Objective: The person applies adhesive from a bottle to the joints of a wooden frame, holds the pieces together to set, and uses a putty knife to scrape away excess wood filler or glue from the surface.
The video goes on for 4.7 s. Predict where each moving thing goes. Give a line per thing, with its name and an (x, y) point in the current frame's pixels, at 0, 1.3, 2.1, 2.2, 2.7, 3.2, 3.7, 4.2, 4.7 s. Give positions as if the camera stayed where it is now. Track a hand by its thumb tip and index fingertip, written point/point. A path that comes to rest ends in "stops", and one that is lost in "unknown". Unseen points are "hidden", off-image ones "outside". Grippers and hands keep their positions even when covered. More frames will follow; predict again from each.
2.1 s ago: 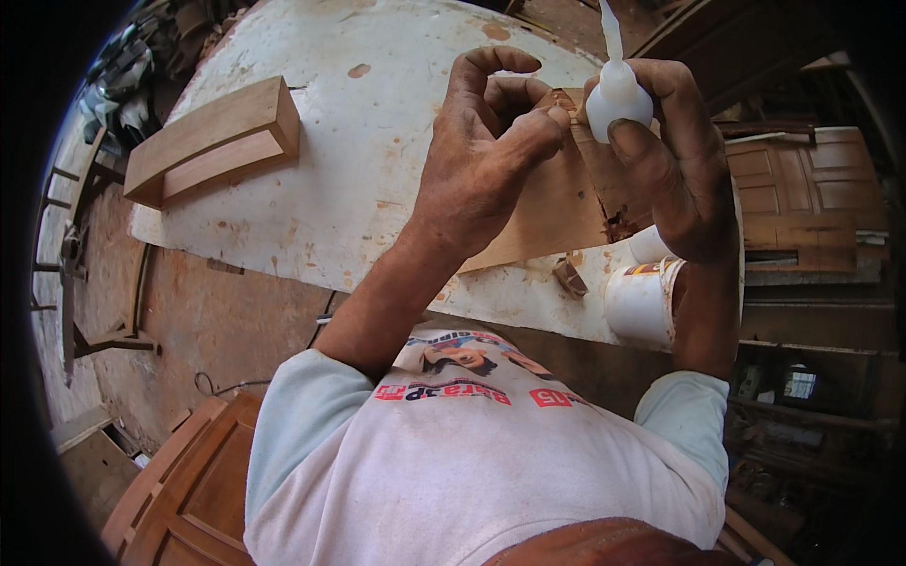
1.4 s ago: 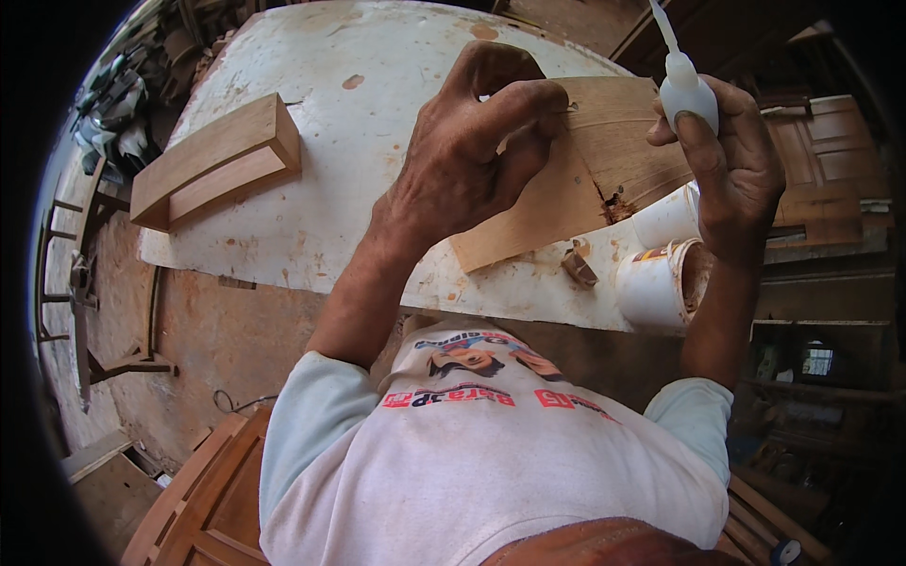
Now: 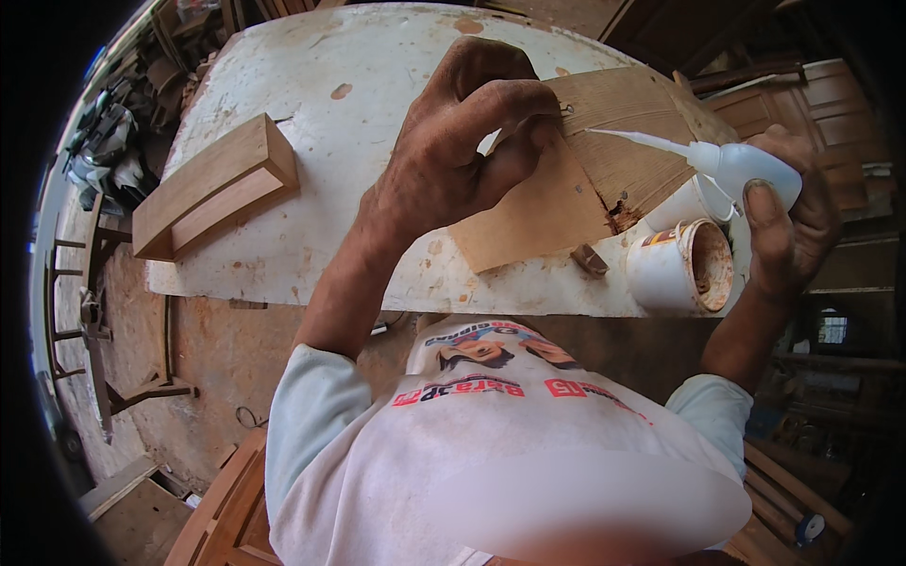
white plastic glue bottle: (745, 171) (716, 154) (723, 153) (739, 149) (779, 144) (639, 174) (578, 192) (593, 194) (593, 194)
left hand: (535, 119)/(551, 101) (515, 114)/(542, 100) (514, 115)/(536, 97) (516, 115)/(539, 100) (525, 109)/(542, 93) (479, 113)/(442, 40) (502, 248)/(431, 172) (513, 230)/(449, 164) (474, 227)/(427, 168)
right hand: (747, 192)/(748, 149) (717, 169)/(717, 129) (733, 167)/(733, 126) (746, 163)/(744, 123) (779, 166)/(777, 128) (650, 154)/(653, 142) (572, 197)/(583, 190) (699, 271)/(704, 264) (693, 280)/(696, 266)

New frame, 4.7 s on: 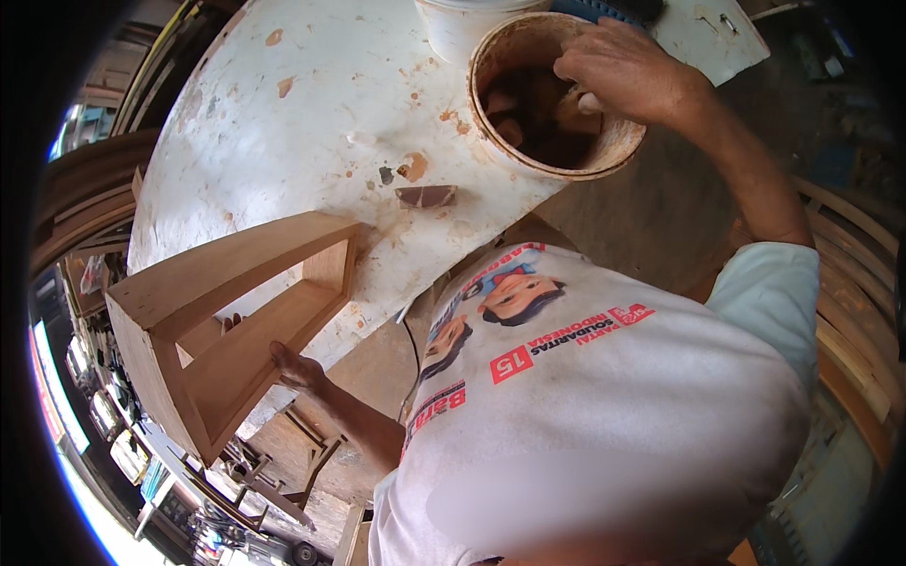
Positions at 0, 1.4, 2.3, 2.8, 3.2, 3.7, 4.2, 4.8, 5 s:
putty knife with wooden handle: (578, 105) (65, 379) (101, 440) (100, 428) (100, 428) (100, 428) (89, 437) (93, 422) (91, 419)
left hand: (270, 342)/(227, 325) (205, 415)/(160, 353) (157, 410)/(142, 327) (155, 406)/(160, 342) (158, 407)/(176, 356) (160, 396)/(174, 352) stops

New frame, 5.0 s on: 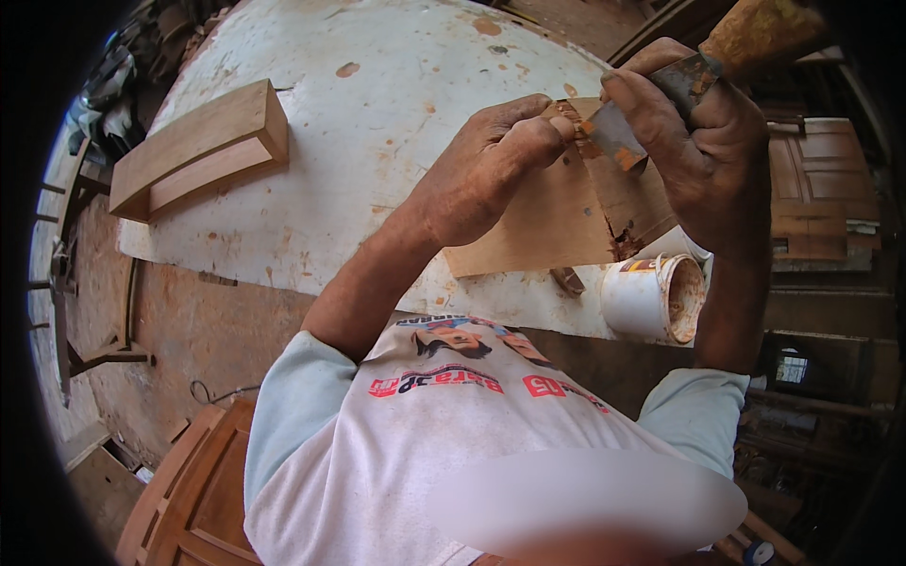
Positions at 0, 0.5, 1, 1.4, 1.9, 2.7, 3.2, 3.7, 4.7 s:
putty knife with wooden handle: (704, 68) (707, 74) (721, 87) (713, 83) (722, 95) (702, 73) (675, 63) (662, 67) (698, 73)
left hand: (558, 125)/(566, 145) (562, 130)/(567, 143) (561, 128)/(566, 149) (569, 124)/(569, 145) (569, 129)/(572, 151) (551, 122)/(571, 142) (530, 116)/(567, 131) (530, 107)/(553, 137) (533, 111)/(548, 139)
right hand: (621, 93)/(617, 92) (627, 88)/(623, 95) (647, 90)/(634, 99) (631, 92)/(627, 96) (631, 100)/(627, 96) (619, 93)/(616, 90) (607, 86)/(603, 78) (601, 93)/(594, 91) (640, 70)/(633, 82)

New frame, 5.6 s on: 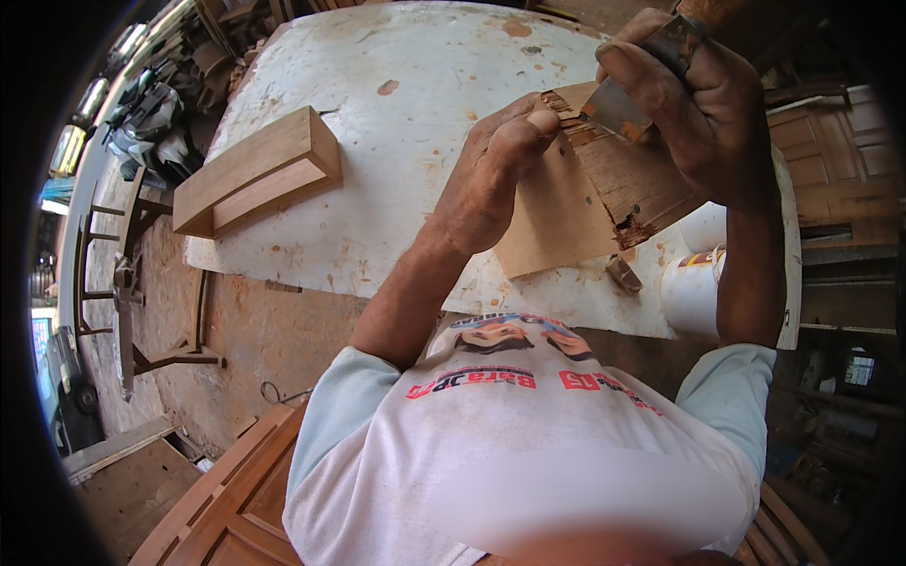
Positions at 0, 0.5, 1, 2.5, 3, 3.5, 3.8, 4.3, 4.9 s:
putty knife with wooden handle: (682, 33) (675, 31) (626, 23) (617, 21) (634, 34) (614, 16) (636, 23) (674, 36) (847, 203)
left hand: (532, 111)/(558, 142) (526, 110)/(558, 138) (524, 104)/(570, 123) (514, 105)/(570, 120) (535, 108)/(573, 115) (507, 96)/(549, 94) (512, 109)/(557, 103) (510, 110)/(564, 104) (466, 106)/(524, 88)
right hand: (614, 57)/(617, 71) (605, 60)/(614, 68) (574, 70)/(573, 54) (572, 72)/(570, 63) (576, 82)/(581, 67) (577, 67)/(559, 50) (587, 69)/(574, 53) (612, 69)/(598, 63) (832, 181)/(808, 158)

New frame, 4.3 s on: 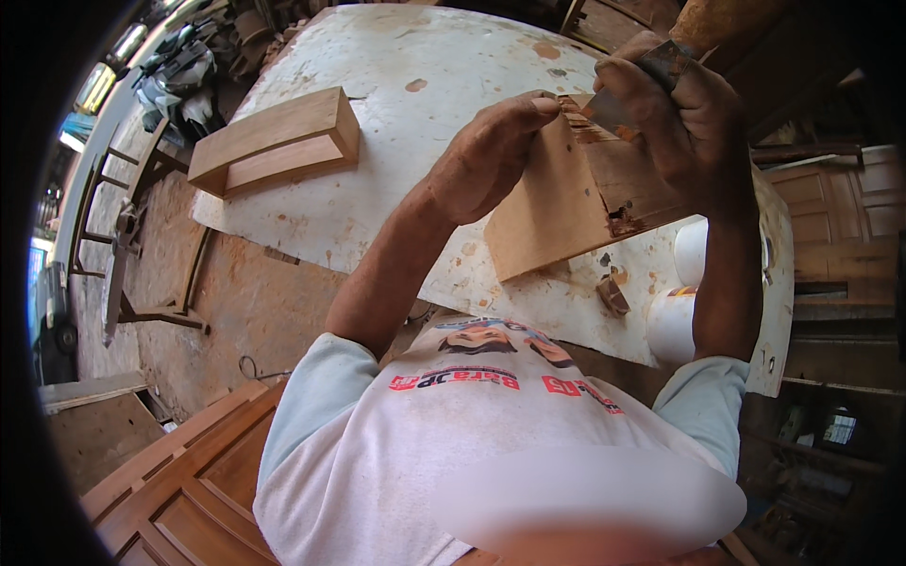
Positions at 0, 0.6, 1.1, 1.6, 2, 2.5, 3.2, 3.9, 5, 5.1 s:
putty knife with wooden handle: (674, 57) (838, 231) (689, 256) (812, 259) (690, 75) (689, 66) (714, 69) stops
left hand: (525, 107)/(573, 110) (488, 99)/(541, 92) (537, 114)/(581, 117) (552, 118)/(578, 110) (551, 108)/(577, 120) (555, 123)/(575, 123) (561, 123)/(574, 128) (564, 124)/(581, 133) (559, 117)/(579, 132) (559, 116)/(579, 132)
right hand: (616, 79)/(606, 75) (822, 210)/(800, 189) (677, 246)/(661, 257) (793, 214)/(774, 206) (612, 82)/(615, 85) (594, 79)/(601, 81) (615, 73)/(611, 88) (597, 83)/(606, 85) (610, 76)/(612, 86) (607, 78)/(607, 83)

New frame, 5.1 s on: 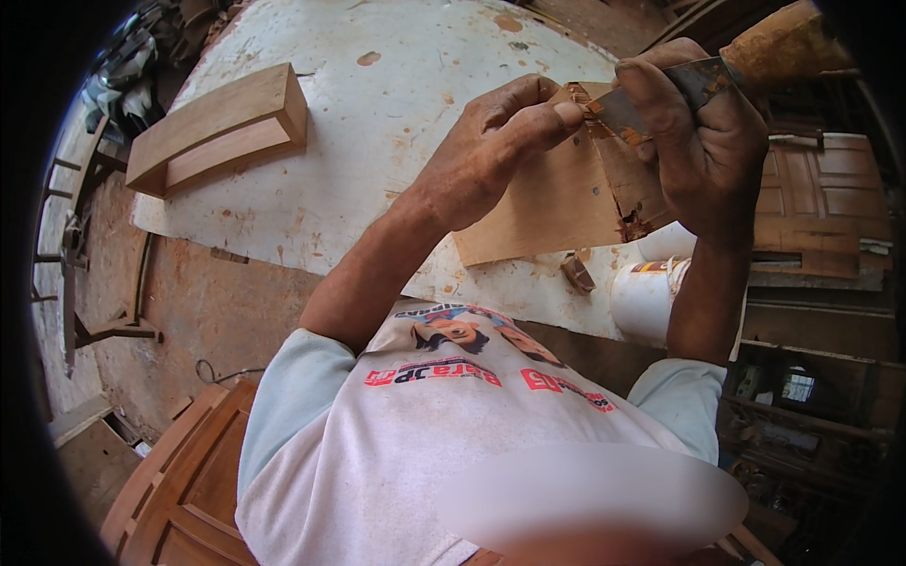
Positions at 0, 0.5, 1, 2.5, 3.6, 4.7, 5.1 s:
white plastic glue bottle: hidden hidden hidden (744, 184) (665, 101) (727, 204) (722, 203)
putty knife with wooden handle: (722, 71) (687, 67) hidden (621, 266) stops
left hand: (565, 107)/(571, 119) (562, 103)/(577, 115) (445, 85)/(493, 70) (541, 95)/(555, 116) (555, 96)/(567, 110) (560, 103)/(566, 118) (556, 107)/(566, 115)
right hand: (631, 75)/(625, 78) (613, 87)/(604, 77) unknown

